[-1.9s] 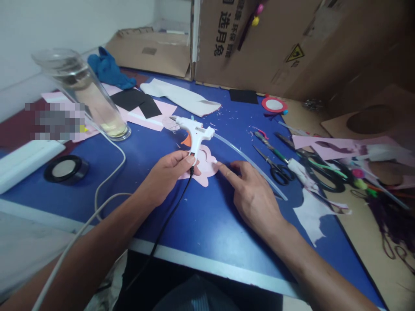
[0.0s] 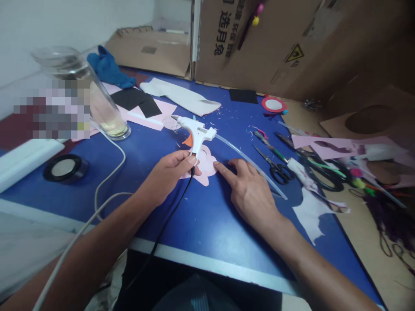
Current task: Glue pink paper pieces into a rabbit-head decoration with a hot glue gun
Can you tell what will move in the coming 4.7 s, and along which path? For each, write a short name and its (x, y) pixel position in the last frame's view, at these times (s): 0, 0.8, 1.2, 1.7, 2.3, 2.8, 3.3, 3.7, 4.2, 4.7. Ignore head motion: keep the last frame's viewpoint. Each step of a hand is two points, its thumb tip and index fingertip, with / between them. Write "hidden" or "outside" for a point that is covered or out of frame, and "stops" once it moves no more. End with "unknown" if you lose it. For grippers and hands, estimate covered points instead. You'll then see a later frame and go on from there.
white hot glue gun: (198, 135) (198, 134) (198, 133) (199, 133) (226, 139) (264, 166) (281, 167) (272, 174) (268, 174) (265, 185)
pink paper rabbit-head cutout: (203, 165) (203, 165) (203, 165) (203, 165) (203, 165) (203, 165) (200, 162) (197, 170) (198, 171) (195, 175)
left hand: (198, 156)/(198, 170) (198, 156)/(198, 170) (197, 156)/(198, 170) (197, 156)/(198, 170) (221, 170)/(222, 179) (243, 209)/(247, 200) (199, 179)/(205, 164) (177, 180)/(195, 172) (187, 186)/(195, 177) (188, 192)/(194, 178)
right hand: (238, 178)/(216, 164) (238, 185)/(214, 171) (230, 185)/(207, 174) (229, 184)/(206, 173) (224, 172)/(211, 168) (254, 186)/(241, 185) (268, 187)/(256, 192) (261, 188)/(257, 193) (259, 186)/(258, 199) (261, 186)/(256, 203)

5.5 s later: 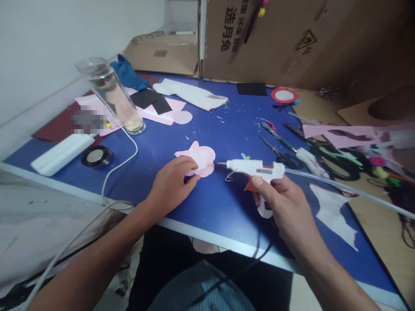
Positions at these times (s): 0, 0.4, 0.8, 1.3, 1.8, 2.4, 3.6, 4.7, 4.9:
white hot glue gun: (258, 172) (254, 175) (238, 179) (222, 178) (215, 175) (214, 174) (221, 178) (249, 192) (250, 192)
left hand: (194, 174)/(198, 171) (191, 168)/(197, 174) (190, 166)/(194, 173) (189, 164)/(194, 171) (189, 165)/(194, 171) (188, 165)/(193, 173) (189, 166)/(193, 174) (190, 177)/(197, 172) (188, 176)/(196, 164)
right hand: (249, 174)/(250, 190) (245, 179)/(246, 191) (229, 186)/(230, 187) (215, 185)/(216, 186) (209, 181)/(214, 192) (208, 180)/(212, 189) (214, 183)/(216, 190) (238, 196)/(235, 205) (238, 195)/(235, 205)

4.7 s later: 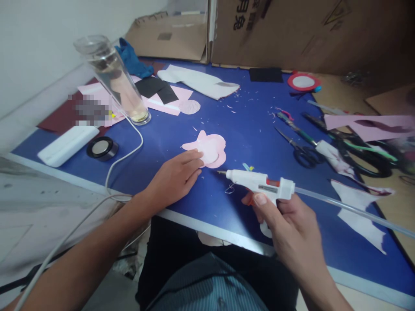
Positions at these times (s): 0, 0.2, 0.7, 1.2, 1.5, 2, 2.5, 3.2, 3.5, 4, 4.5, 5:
white hot glue gun: (265, 187) (266, 187) (268, 186) (269, 187) (269, 187) (270, 188) (272, 186) (275, 186) (276, 186) (282, 173) (259, 151) (248, 148)
left hand: (198, 170)/(206, 165) (196, 169)/(205, 156) (191, 177)/(203, 173) (194, 179)/(202, 175) (195, 178)/(204, 175) (188, 168)/(196, 162) (205, 155)/(201, 140) (191, 154)/(202, 144) (199, 172)/(213, 160) (210, 159)/(221, 146) (207, 153)/(215, 140) (206, 154)/(215, 140)
right hand: (254, 191)/(247, 201) (254, 190)/(248, 200) (255, 192)/(249, 201) (255, 192)/(249, 201) (255, 192)/(249, 201) (256, 192)/(249, 201) (259, 193)/(251, 201) (261, 193)/(252, 201) (262, 191)/(253, 200) (270, 179)/(262, 188) (251, 156)/(254, 169) (241, 153)/(242, 160)

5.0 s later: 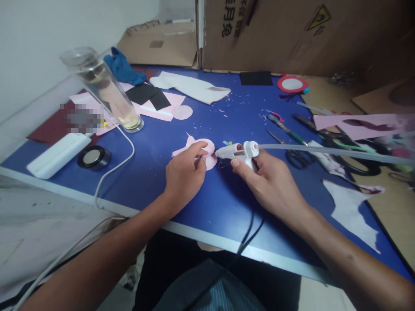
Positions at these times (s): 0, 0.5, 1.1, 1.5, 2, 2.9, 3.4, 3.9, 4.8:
white hot glue gun: (240, 153) (239, 153) (242, 155) (245, 157) (266, 152) (276, 150) (276, 150) (272, 147) (201, 115)
left hand: (200, 159)/(208, 145) (200, 159)/(208, 146) (200, 159)/(208, 147) (201, 161)/(210, 148) (206, 164)/(212, 153) (212, 170)/(216, 160) (216, 174)/(221, 163) (206, 169)/(212, 160) (204, 154)/(207, 151)
right hand: (233, 158)/(234, 165) (232, 158)/(233, 162) (235, 161)/(239, 169) (237, 162)/(244, 175) (253, 155)/(255, 172) (261, 152)/(257, 169) (261, 151)/(257, 168) (265, 147)/(258, 159) (198, 124)/(193, 132)

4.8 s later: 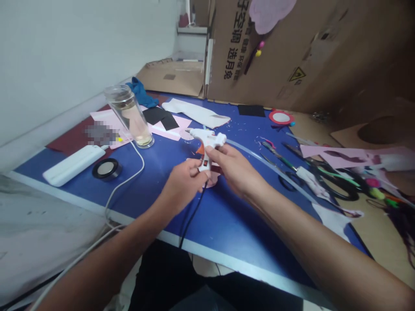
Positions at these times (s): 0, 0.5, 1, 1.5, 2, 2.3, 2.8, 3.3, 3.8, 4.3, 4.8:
white hot glue gun: (209, 141) (196, 130) (207, 140) stops
pink paper rabbit-head cutout: (207, 176) (203, 172) (200, 185) (199, 193) (198, 195) (199, 195) (200, 209) (192, 228) (207, 206) (258, 131) (258, 129)
left hand: (210, 173)/(211, 170) (193, 149)/(194, 152) (198, 153)/(199, 155) (187, 190)/(195, 179) (188, 202)/(195, 186) (184, 195)/(189, 182) (185, 214)/(190, 199) (186, 254)/(188, 259) (202, 230)/(201, 240) (255, 143)/(250, 143) (257, 137)/(247, 142)
right hand: (206, 147)/(201, 153) (210, 157)/(208, 154) (210, 170)/(209, 170) (213, 189)/(205, 179) (203, 204)/(202, 179) (207, 193)/(206, 174) (207, 191)/(208, 189) (206, 214)/(199, 215) (245, 181)/(233, 175) (267, 130)/(267, 125) (254, 143)/(259, 137)

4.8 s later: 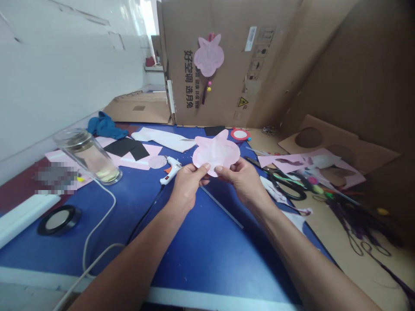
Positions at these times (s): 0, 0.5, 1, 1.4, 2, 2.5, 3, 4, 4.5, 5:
pink paper rabbit-head cutout: (216, 154) (215, 155) (213, 156) (212, 157) (206, 157) (211, 155) (213, 156) (214, 157) (213, 164) (218, 164)
right hand: (212, 169)/(218, 160) (211, 173)/(216, 162) (211, 170)/(217, 161) (214, 169)/(220, 161) (215, 169)/(221, 160) (219, 166)/(224, 160) stops

